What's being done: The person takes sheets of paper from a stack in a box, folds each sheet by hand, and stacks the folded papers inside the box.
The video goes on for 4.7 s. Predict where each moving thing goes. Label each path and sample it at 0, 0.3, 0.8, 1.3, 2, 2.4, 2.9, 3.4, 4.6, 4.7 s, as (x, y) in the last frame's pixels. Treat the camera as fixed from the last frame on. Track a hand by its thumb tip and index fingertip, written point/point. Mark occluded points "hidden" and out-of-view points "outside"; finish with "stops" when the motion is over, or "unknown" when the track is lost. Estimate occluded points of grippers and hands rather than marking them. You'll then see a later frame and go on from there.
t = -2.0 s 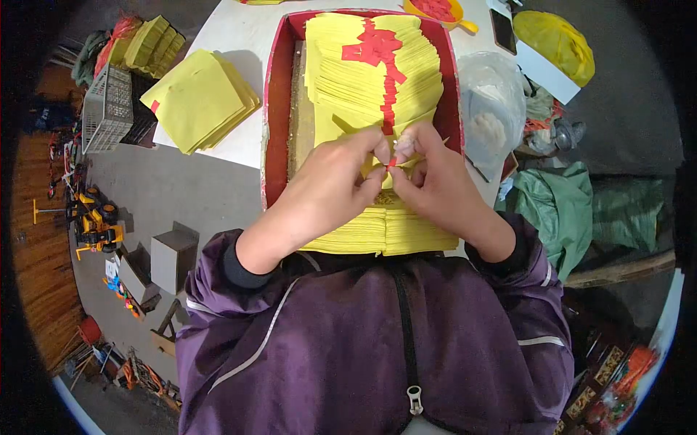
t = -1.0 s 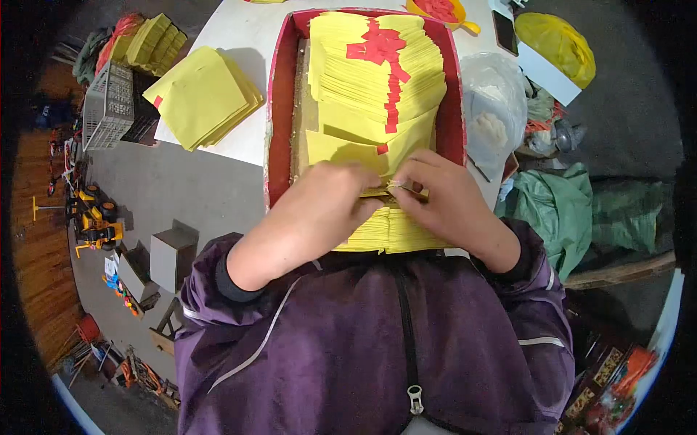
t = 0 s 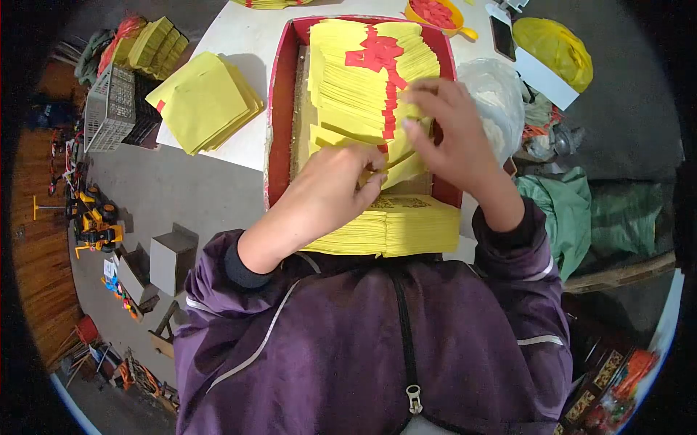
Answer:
yellow paper sheet: (390, 174) (373, 180) (373, 180) (381, 182) (387, 183) (387, 181) (389, 177) (373, 166) (373, 166) hidden
yellow paper sheet: hidden hidden hidden hidden hidden hidden hidden (378, 197) (384, 179) (383, 173)
small red paper tab: (400, 83) (392, 77) (388, 87) (395, 136) (385, 178) (390, 173) (384, 174) (380, 159) hidden hidden
left hand: (373, 178)/(373, 175) (362, 136)/(364, 134) (370, 115)/(378, 110) (364, 192)/(367, 182) (369, 190)/(374, 180) (370, 184)/(375, 176) (366, 185)/(373, 171) (369, 205)/(371, 198) (370, 186)/(371, 185) (369, 178)/(368, 177)
right hand: (408, 127)/(403, 99) (408, 105)/(398, 80) (405, 115)/(397, 92) (416, 153)/(407, 143) (406, 178)/(399, 162) (397, 186)/(403, 157) (408, 200)/(401, 188) (404, 201)/(400, 192) (403, 179)/(396, 159) (407, 190)/(401, 170)

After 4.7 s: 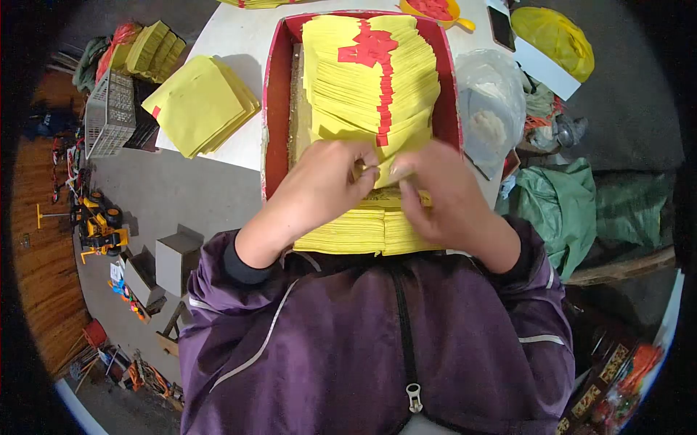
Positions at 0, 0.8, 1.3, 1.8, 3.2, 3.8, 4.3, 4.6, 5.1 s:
yellow paper sheet: (382, 169) (375, 162) (375, 162) (375, 162) (385, 175) (389, 178) (387, 170) (382, 167) (372, 154)
small red paper tab: hidden hidden (374, 61) (361, 73) (394, 172) (393, 168) (384, 176) (382, 162) (381, 148)
left hand: (365, 176)/(364, 174) (364, 148)/(366, 134) (336, 120)/(333, 117) (347, 80)/(359, 76) (380, 186)/(378, 178) (377, 179)/(381, 171) (371, 180)/(375, 168) (360, 172)/(360, 161) (359, 201)/(363, 191)
right hand: (405, 187)/(397, 167) (490, 173)/(496, 158) (397, 78)/(383, 58) (391, 90)/(367, 71) (416, 165)/(403, 167) (406, 179)/(408, 154) (406, 197)/(404, 182) (404, 209)/(399, 202) (401, 197)/(401, 183)

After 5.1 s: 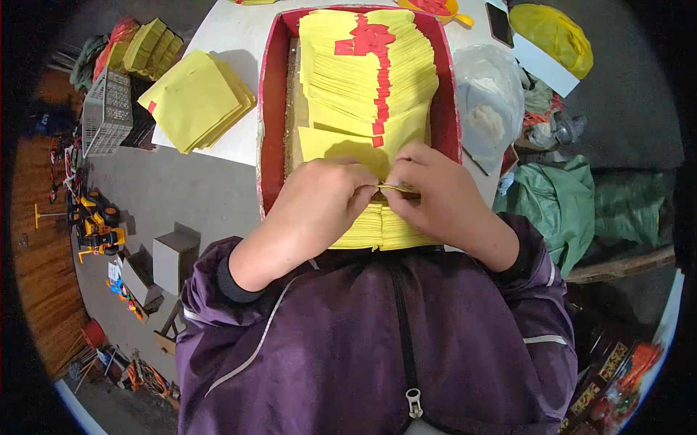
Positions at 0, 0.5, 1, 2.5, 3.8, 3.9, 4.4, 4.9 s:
yellow paper sheet: (380, 187) (380, 177) (385, 161) (382, 160) (386, 170) (385, 170) (382, 171) (392, 186)
small red paper tab: hidden hidden hidden (389, 117) (384, 168) (383, 169) (382, 169) (382, 187)
left hand: (356, 195)/(361, 185) (360, 176)/(365, 175) (364, 167)/(364, 161) (361, 164)/(360, 153) (367, 177)/(374, 169) (364, 178)/(371, 170) (352, 177)/(359, 166) (366, 193)/(373, 181)
right hand: (399, 191)/(399, 176) (403, 193)/(398, 165) (391, 116)/(386, 95) (413, 129)/(403, 120) (403, 179)/(400, 154) (403, 179)/(395, 155) (486, 137)/(491, 109) (476, 167)/(486, 147)

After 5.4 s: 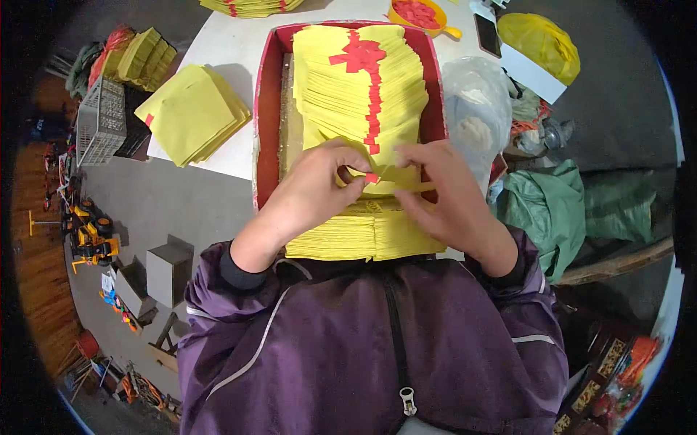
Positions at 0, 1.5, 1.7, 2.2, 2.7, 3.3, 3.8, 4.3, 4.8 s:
yellow paper sheet: (378, 186) (369, 182) (368, 185) (364, 173) (367, 175) (371, 176) (376, 177) (374, 180) (365, 170)
small red paper tab: (371, 177) (367, 168) (370, 174) (369, 166) (368, 158) (368, 163) (371, 172) (373, 173) (369, 153)
left hand: (356, 183)/(363, 177) (351, 178)/(357, 178) (354, 183)/(360, 182) (353, 173)/(359, 170) (356, 181)/(361, 179) (360, 178)/(365, 175) (361, 181)/(361, 177) (359, 180)/(361, 159) (346, 162)/(344, 138)
right hand: (405, 194)/(397, 153) (395, 202)/(387, 176) (386, 188)/(379, 161) (396, 183)/(387, 156) (384, 179)/(364, 147) (391, 180)/(368, 148) (402, 187)/(393, 153) (404, 218)/(388, 189) (391, 221)/(380, 210)

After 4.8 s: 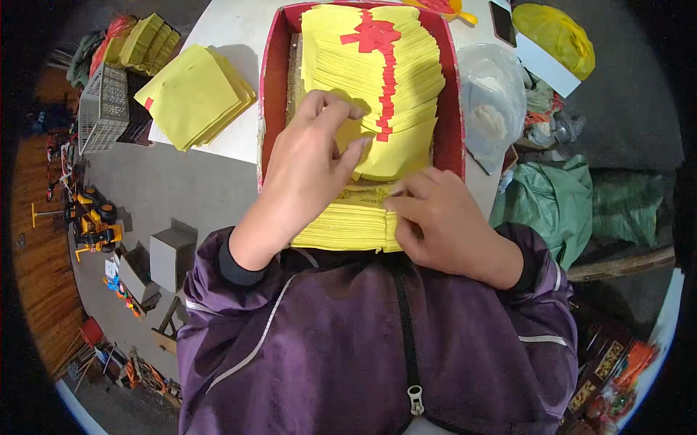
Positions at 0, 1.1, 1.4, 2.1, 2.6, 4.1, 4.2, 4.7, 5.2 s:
yellow paper sheet: hidden (385, 176) (389, 169) (377, 159) (377, 159) (377, 159) (377, 159) (377, 159) (386, 165)
small red paper tab: hidden hidden hidden hidden (363, 44) (413, 49) (411, 64) (403, 92) (395, 123)
left hand: (357, 147)/(356, 121) (366, 176)/(369, 180) (374, 183)/(373, 186) (357, 137)/(359, 125) (331, 105)/(328, 100) (369, 62)/(367, 51) (366, 61)/(363, 48) (357, 102)/(353, 89) (373, 170)/(375, 158)
right hand: (403, 210)/(391, 198) (409, 193)/(400, 165) (405, 170)/(395, 136) (476, 148)/(479, 131) (385, 57)/(370, 38) (409, 65)/(407, 52) (410, 72)/(407, 60) (417, 110)/(417, 98) (409, 152)/(405, 130)

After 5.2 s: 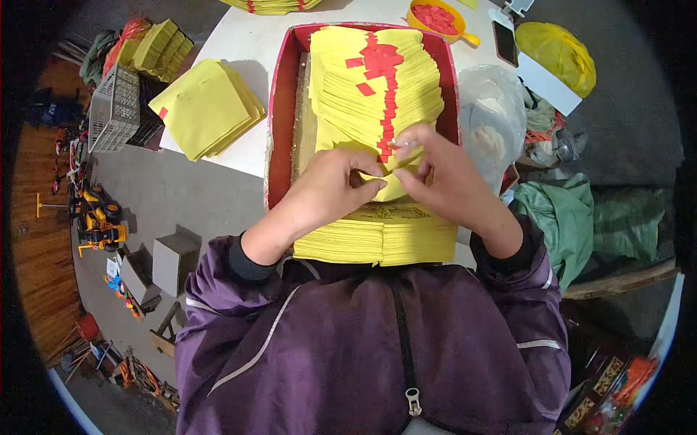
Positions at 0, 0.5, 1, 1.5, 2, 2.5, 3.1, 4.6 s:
yellow paper sheet: (386, 185) (382, 190) (386, 193) (390, 194) (378, 194) (365, 165) stops
yellow paper sheet: hidden hidden hidden hidden (384, 212) (383, 199) (385, 187) (380, 193)
small red paper tab: (394, 146) (391, 187) (388, 181) (387, 191) (381, 191) (379, 170) stops
small red paper tab: (365, 89) (365, 89) (365, 89) (365, 89) (365, 89) (365, 89) (365, 89) (398, 136)
left hand: (373, 189)/(375, 178) (376, 200)/(378, 190) (368, 196)/(374, 189) (372, 201)/(379, 189) (358, 186)/(360, 176) (361, 199)/(362, 192) (364, 192)/(367, 188) (359, 192)/(358, 175)
right hand: (407, 173)/(403, 153) (408, 184)/(400, 184) (403, 196)/(401, 171) (404, 202)/(405, 182) (401, 219)/(395, 212) (405, 217)/(403, 200) (390, 158)/(385, 137) (415, 154)/(415, 147)

